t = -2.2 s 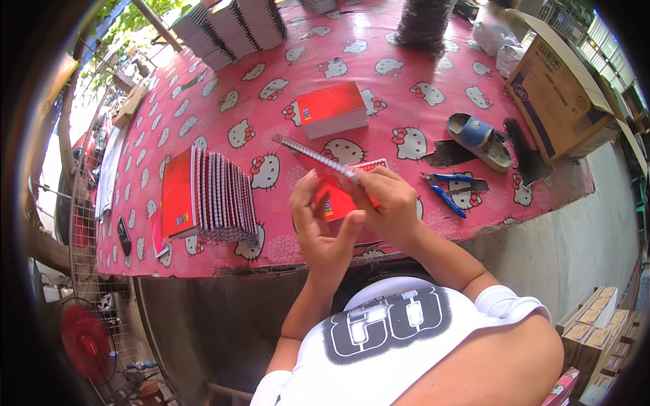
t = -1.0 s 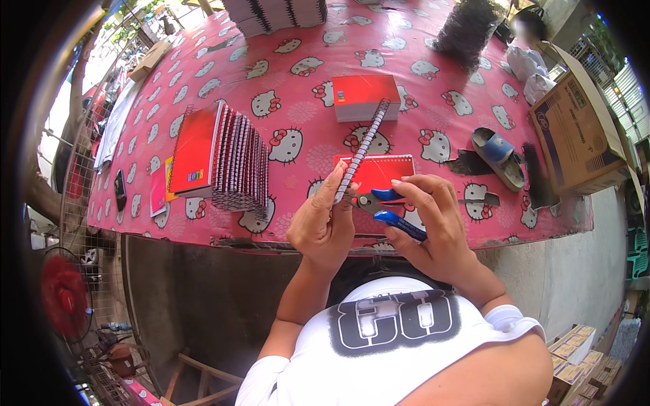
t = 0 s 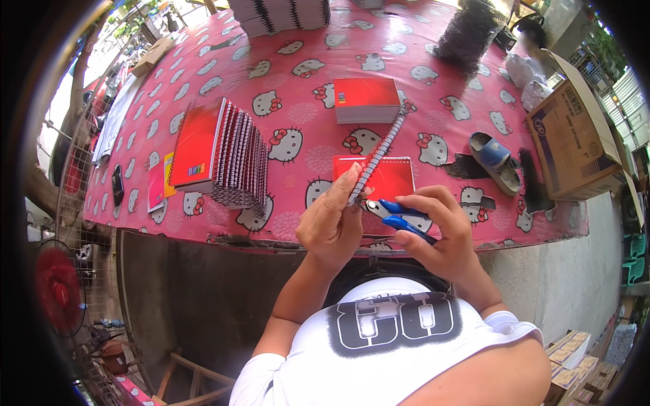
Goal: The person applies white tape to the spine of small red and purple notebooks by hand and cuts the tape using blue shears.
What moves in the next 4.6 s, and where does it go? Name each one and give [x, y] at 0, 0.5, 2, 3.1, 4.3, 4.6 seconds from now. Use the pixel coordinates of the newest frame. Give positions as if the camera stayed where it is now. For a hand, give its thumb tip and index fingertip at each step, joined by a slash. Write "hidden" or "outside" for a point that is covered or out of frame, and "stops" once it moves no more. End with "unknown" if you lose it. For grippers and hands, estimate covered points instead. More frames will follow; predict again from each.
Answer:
red spiral notebook: [378, 155] [355, 156] [195, 146] [192, 151] [198, 152] [200, 149]
blue-handled cutters: [398, 216] [466, 196] [471, 201] stops
left hand: [354, 191]/[352, 168] [340, 184]/[325, 161] [146, 188]/[147, 170] [171, 183]/[164, 172] [186, 181]/[184, 171] [186, 178]/[185, 162]
right hand: [396, 234]/[402, 202] [455, 208]/[471, 186] [222, 95]/[217, 92] [210, 126]/[218, 105] [218, 122]/[222, 109] [217, 118]/[222, 102]

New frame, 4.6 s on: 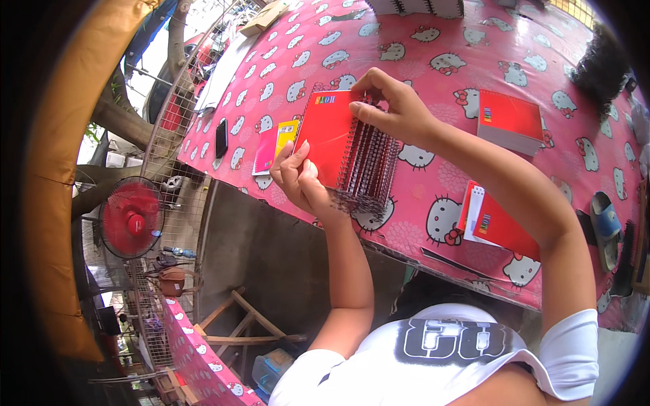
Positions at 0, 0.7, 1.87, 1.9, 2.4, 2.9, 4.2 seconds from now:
red spiral notebook: [503, 225] [503, 225] [498, 209] [500, 213] [499, 212] [498, 210] [500, 219]
black spiral binding coil: hidden hidden hidden hidden [624, 244] [566, 230] [549, 238]
left hand: [304, 166]/[305, 148] [419, 230]/[417, 208] [499, 217]/[507, 200] [502, 217]/[507, 203] [512, 219]/[515, 210] [509, 218]/[514, 207] [506, 225]/[511, 213]
right hand: [349, 108]/[355, 90] [464, 207]/[465, 176] [500, 223]/[512, 211] [524, 220]/[534, 210] [630, 231]/[634, 232] [572, 228]/[573, 215] [518, 232]/[533, 219]

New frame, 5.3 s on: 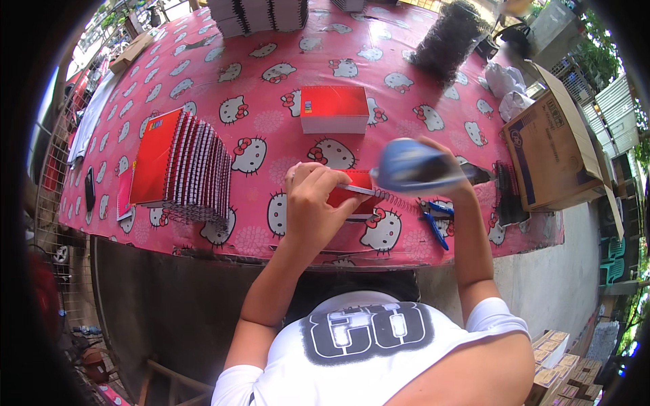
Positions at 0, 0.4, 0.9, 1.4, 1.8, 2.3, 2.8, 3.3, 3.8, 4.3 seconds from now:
red spiral notebook: [333, 187] [335, 186] [342, 183] [341, 184] [349, 179] [345, 179] [351, 186] stops
blue slide sandal: [418, 168] [424, 174] [388, 153] [383, 139] [390, 147] stops
black spiral binding coil: [398, 201] [398, 199] [393, 190] [394, 188] [374, 178] [375, 177] [386, 186] [367, 183] [363, 177] [364, 178]
left hand: [358, 196]/[344, 184] [358, 193]/[345, 183] [350, 187]/[335, 175] [339, 181]/[328, 173] [346, 183]/[333, 173] [347, 187]/[343, 171] [351, 190]/[343, 177] [353, 188]/[334, 175] [349, 184]/[336, 173] [346, 186]/[335, 175]
right hand: [410, 175]/[406, 149] [411, 177]/[411, 155] [392, 173]/[391, 143] [398, 158]/[401, 131] [367, 185]/[368, 165] [366, 180]/[372, 173] [392, 179]/[398, 171] [365, 196]/[365, 180] [362, 184]/[367, 176] [359, 183]/[366, 177]

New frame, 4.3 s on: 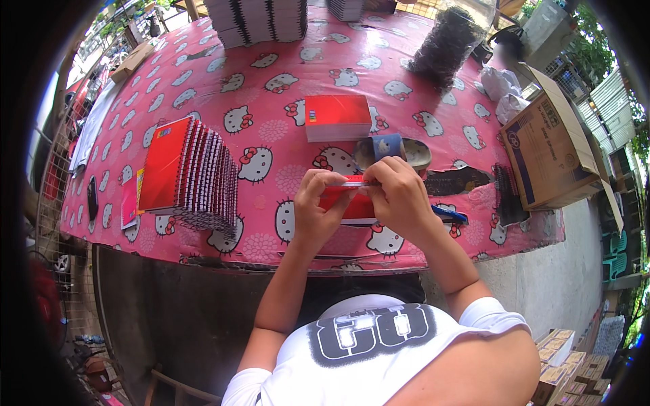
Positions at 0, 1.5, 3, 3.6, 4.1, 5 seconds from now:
red spiral notebook: [357, 187] [333, 188] [334, 176] [228, 172] [162, 164] [162, 164]
red spiral notebook: [353, 207] [353, 207] [353, 207] [353, 207] [345, 198] [334, 190]
blue-handled cutters: [449, 214] [449, 214] [376, 225] [406, 208] [446, 216] [446, 216]
black spiral binding coil: [370, 184] [333, 183] [344, 171] [222, 155] [149, 150] hidden
left hand: [352, 192]/[341, 182] [323, 195]/[318, 178] [333, 207]/[327, 206] [183, 210]/[176, 230] [131, 193]/[124, 192] [341, 201]/[359, 189]
right hand: [365, 188]/[372, 182] [340, 211]/[344, 188] [375, 241]/[380, 204] [399, 219]/[401, 202] [372, 195]/[385, 186] [360, 207]/[366, 202]

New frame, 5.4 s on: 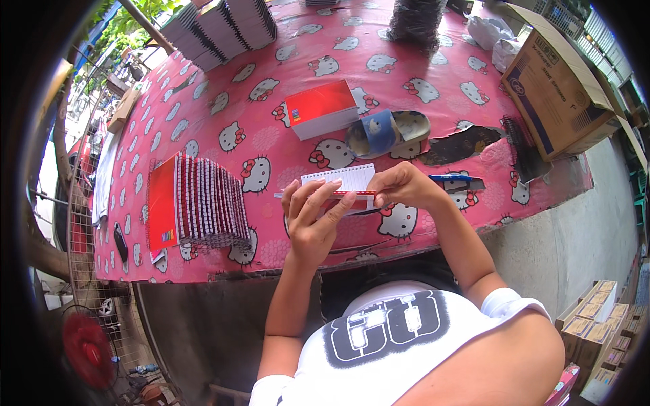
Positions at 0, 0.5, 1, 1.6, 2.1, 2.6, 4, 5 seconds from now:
red spiral notebook: [330, 196] [313, 218] [328, 178] [320, 182] [322, 183] [323, 185] [333, 182] [342, 177]
red spiral notebook: hidden [343, 180] [350, 193] stops
blue slide sandal: [387, 132] [387, 132] [387, 132] [387, 132] [387, 132] [387, 132] [387, 128] [342, 136]
black spiral binding coil: hidden hidden hidden [514, 139] [492, 137] [405, 165] [416, 176] [369, 169]
left hand: [336, 208]/[352, 194] [329, 220]/[344, 205] [350, 180]/[358, 166] [359, 181]/[354, 170] [356, 181]/[348, 171] [357, 184]/[350, 174] [365, 186]/[353, 173] [319, 180]/[303, 164]
right hand: [373, 202]/[371, 199] [372, 181]/[379, 155] [372, 201]/[382, 155] [511, 129]/[521, 129] [477, 127]/[475, 114] [389, 174]/[383, 163] [415, 136]/[409, 111] [370, 152]/[353, 127]

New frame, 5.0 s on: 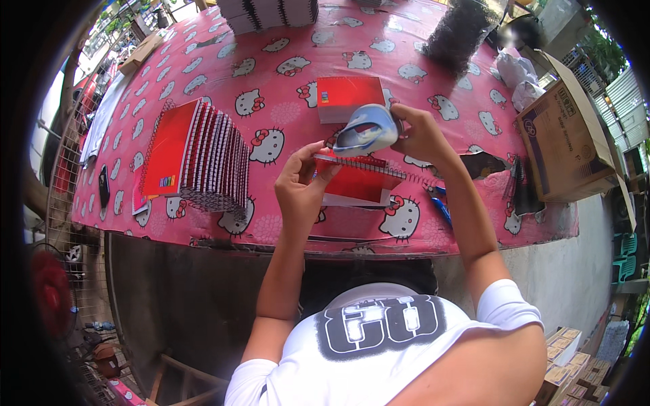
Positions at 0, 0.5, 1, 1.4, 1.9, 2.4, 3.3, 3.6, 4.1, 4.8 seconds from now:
red spiral notebook: [357, 171] [358, 173] [337, 178] [335, 178] [144, 139] [162, 150] [170, 148] stops
red spiral notebook: [357, 189] [357, 189] [357, 189] [357, 189] [357, 189] [351, 182] [342, 171] [341, 169] [335, 162] [346, 179]
blue-handled cutters: [440, 202] [440, 202] [440, 200] [380, 223] [432, 196] [436, 196] [443, 198] stops
blue slide sandal: [368, 131] [400, 117] [422, 138] stops
black spiral binding coil: [381, 170] [371, 167] [360, 178] [356, 181] [118, 141] [170, 145] [188, 145] stops
left hand: [334, 167]/[323, 148] [326, 175]/[319, 158] [357, 210]/[353, 202] [346, 210]/[343, 203] [117, 179]/[120, 188] [141, 169]/[117, 166] [159, 330]/[130, 286] [252, 202]/[246, 182] [294, 166]/[300, 159] [335, 191]/[324, 154]
right hand: [390, 153]/[380, 126] [415, 137]/[418, 118] [431, 219]/[438, 191] [380, 235]/[370, 211] [430, 203]/[440, 183] [217, 173]/[158, 157] [336, 211]/[317, 196] [335, 203]/[318, 194] [352, 187]/[331, 165] [361, 191]/[370, 176]

